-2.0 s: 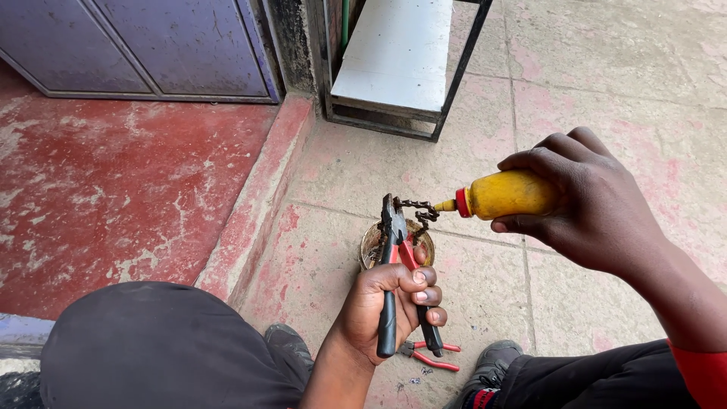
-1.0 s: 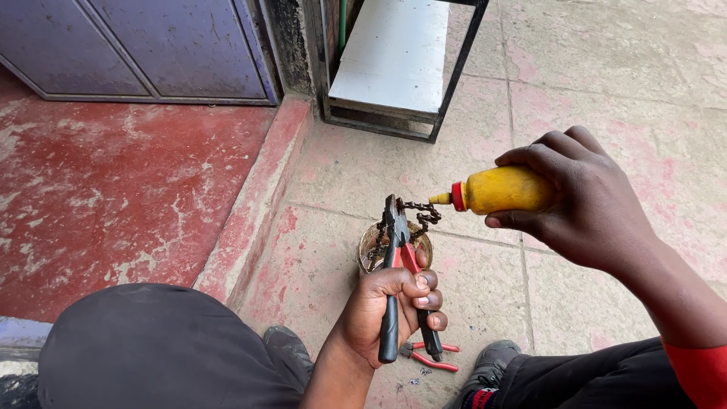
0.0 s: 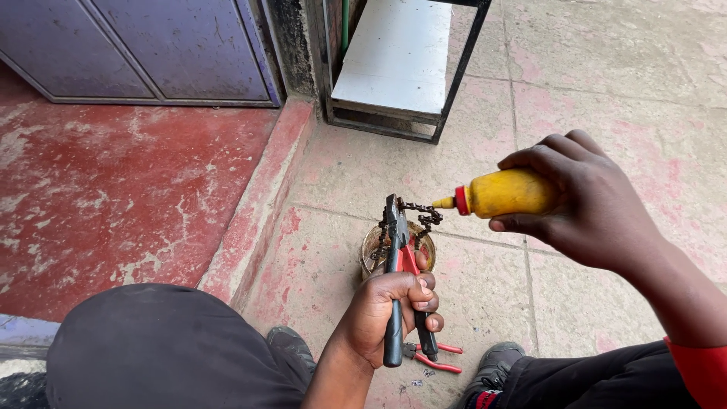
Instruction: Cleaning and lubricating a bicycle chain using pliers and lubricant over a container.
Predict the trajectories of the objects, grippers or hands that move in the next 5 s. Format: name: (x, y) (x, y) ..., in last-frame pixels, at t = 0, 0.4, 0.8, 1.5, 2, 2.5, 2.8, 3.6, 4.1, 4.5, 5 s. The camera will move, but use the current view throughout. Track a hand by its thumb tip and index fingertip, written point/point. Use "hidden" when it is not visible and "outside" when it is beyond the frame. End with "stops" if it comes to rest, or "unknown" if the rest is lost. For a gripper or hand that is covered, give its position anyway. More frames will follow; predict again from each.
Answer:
yellow lubricant bottle with red cap: (507, 194) (509, 182) (519, 204) (470, 299) (476, 298) stops
black-and-red-handled pliers: (401, 262) (397, 263) (399, 272) (400, 269) (404, 274) (398, 264) (390, 271) (391, 273) (390, 276) (392, 275) (395, 282)
red-handled pliers: (431, 356) (431, 356) (431, 356) (431, 356) (438, 341) (446, 327) (450, 319) (427, 299) (464, 285) (483, 280) (462, 283)
short dark bicycle chain: (417, 208) (411, 209) (407, 217) (401, 214) (402, 219) (391, 213) (394, 218) (402, 223) (422, 223) (431, 216) (424, 225)
left hand: (422, 294)/(422, 264) (419, 297)/(419, 264) (426, 295)/(416, 271) (424, 292)/(416, 270) (429, 295)/(416, 273) (427, 288)/(415, 267) (421, 295)/(413, 266) (424, 299)/(419, 267) (416, 296)/(409, 269) (418, 303)/(408, 271) (415, 306)/(407, 280)
right hand: (489, 232)/(503, 175) (500, 203)/(513, 177) (507, 204)/(525, 195) (461, 308)/(493, 311) (436, 338)/(436, 337) (430, 323)/(430, 324) (433, 322)/(442, 342) (430, 289)/(417, 305) (473, 273)/(459, 296) (484, 275)/(471, 295) (470, 284)/(442, 297)

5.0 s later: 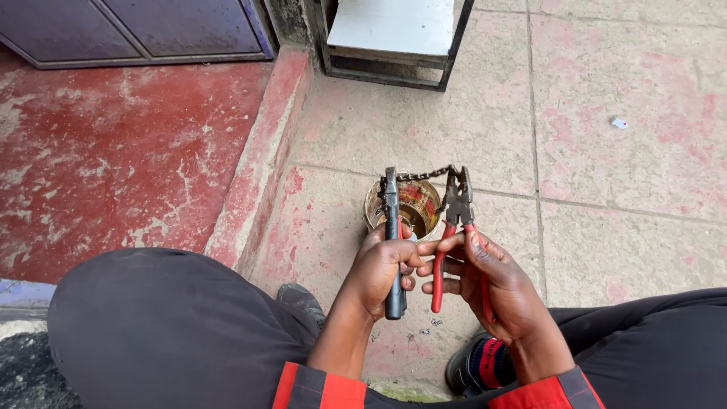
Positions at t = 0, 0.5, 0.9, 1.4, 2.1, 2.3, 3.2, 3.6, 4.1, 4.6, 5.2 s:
black-and-red-handled pliers: (393, 236) (396, 238) (398, 238) (398, 239) (390, 236) (394, 234) (398, 237) (397, 238) (397, 238) (402, 239) (414, 247)
red-handled pliers: (459, 234) (462, 234) (458, 234) (458, 239) (449, 241) (445, 236) (450, 242) (443, 243) (435, 242) (437, 242) (450, 246)
short dark bicycle chain: (421, 176) (423, 181) (423, 181) (424, 186) (414, 182) (415, 179) (418, 187) (415, 184) (412, 179) (415, 183) (419, 196)
left hand: (413, 260)/(405, 235) (417, 263)/(408, 238) (418, 264)/(407, 238) (420, 261)/(408, 244) (410, 260)/(403, 234) (413, 261)/(404, 233) (412, 261)/(409, 242) (415, 264)/(404, 245) (426, 251)/(408, 235) (423, 266)/(413, 238) (432, 258)/(400, 238)
right hand: (470, 235)/(441, 250) (466, 245)/(448, 256) (468, 244)/(443, 250) (464, 244)/(447, 266) (455, 245)/(444, 266) (459, 251)/(429, 246) (453, 243)/(435, 264) (436, 244)/(441, 265) (435, 247)/(419, 260) (437, 248)/(417, 255) (434, 254)/(455, 281)

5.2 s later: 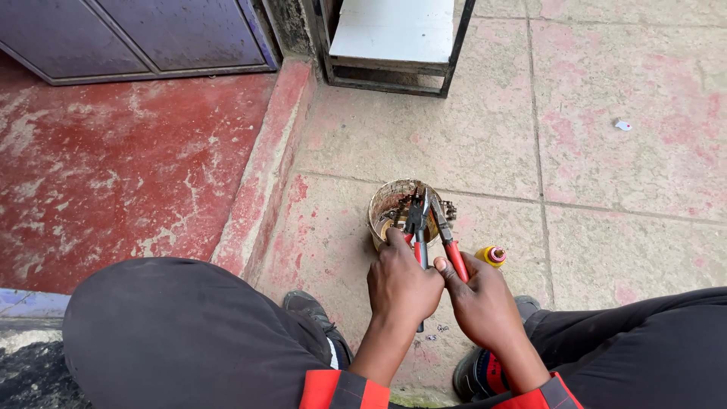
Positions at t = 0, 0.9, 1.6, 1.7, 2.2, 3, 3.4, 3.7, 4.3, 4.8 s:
black-and-red-handled pliers: (418, 252) (417, 250) (396, 268) (393, 268) (397, 271) (398, 270) (407, 272) (408, 275) (410, 280) (407, 283)
red-handled pliers: (452, 251) (452, 253) (443, 255) (443, 255) (437, 258) (433, 261) (436, 263) (438, 267) (439, 265) (436, 271)
short dark bicycle chain: (421, 201) (428, 201) (407, 204) (404, 209) (400, 208) (398, 211) (405, 213) (406, 216) (408, 217) (410, 224)
left hand: (436, 263)/(404, 243) (436, 274)/(422, 254) (419, 289)/(425, 259) (418, 286)/(415, 256) (421, 286)/(405, 255) (422, 280)/(397, 254) (420, 289)/(401, 265) (427, 293)/(399, 266) (429, 299)/(416, 279) (433, 311)/(421, 284)
right hand: (437, 259)/(459, 286) (443, 262)/(447, 283) (441, 264)/(435, 290) (436, 266)/(439, 293) (425, 273)/(438, 295) (424, 279)/(436, 299) (427, 289)/(440, 304) (429, 295)/(440, 305) (426, 287)/(443, 306) (425, 292)/(431, 312)

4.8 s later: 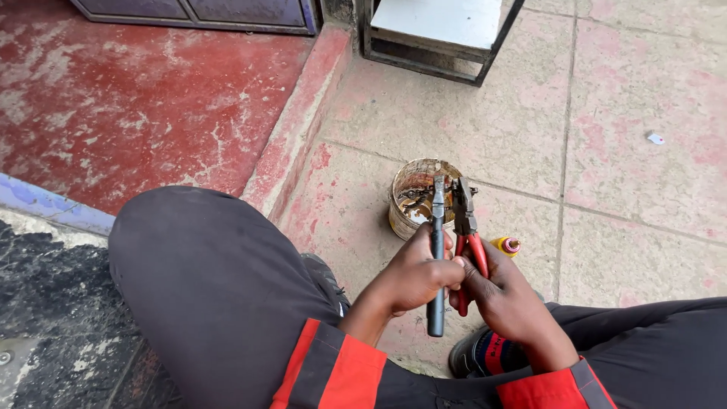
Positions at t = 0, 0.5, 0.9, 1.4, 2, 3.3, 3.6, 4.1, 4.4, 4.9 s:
short dark bicycle chain: (449, 191) (455, 188) (448, 181) (446, 178) (447, 175) (450, 179) (447, 179) (446, 185) (440, 195) (420, 196)
left hand: (461, 276)/(451, 251) (465, 282)/(457, 254) (463, 270)/(456, 243) (453, 262)/(459, 231) (446, 274)/(459, 237) (458, 272)/(462, 236) (458, 274)/(462, 239) (464, 271)/(459, 245) (459, 270)/(447, 248) (453, 264)/(438, 250)
right hand: (455, 258)/(457, 278) (461, 268)/(473, 282) (467, 248)/(465, 259) (467, 250)/(447, 228) (459, 261)/(444, 246) (474, 259)/(452, 254) (468, 256)/(450, 258) (469, 258)/(456, 248) (474, 258)/(485, 278) (458, 280)/(447, 256)

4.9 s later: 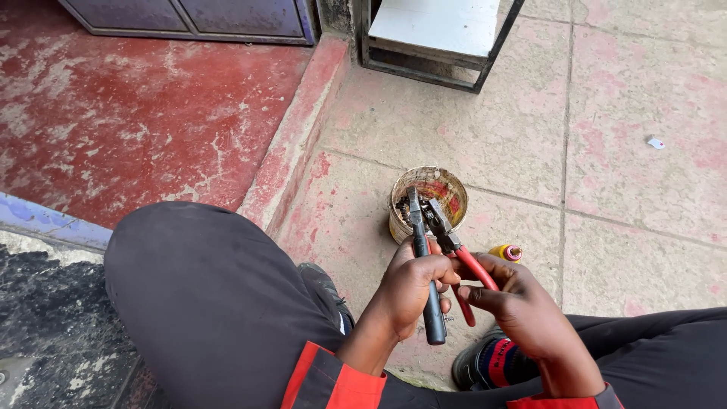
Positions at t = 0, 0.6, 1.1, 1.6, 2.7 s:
left hand: (450, 275)/(435, 260) (457, 280)/(439, 265) (454, 280)/(439, 270) (452, 275)/(442, 257) (456, 284)/(453, 258)
right hand: (457, 289)/(445, 266) (443, 281)/(434, 265) (449, 278)/(437, 268) (448, 265)/(436, 257) (458, 266)/(450, 278)

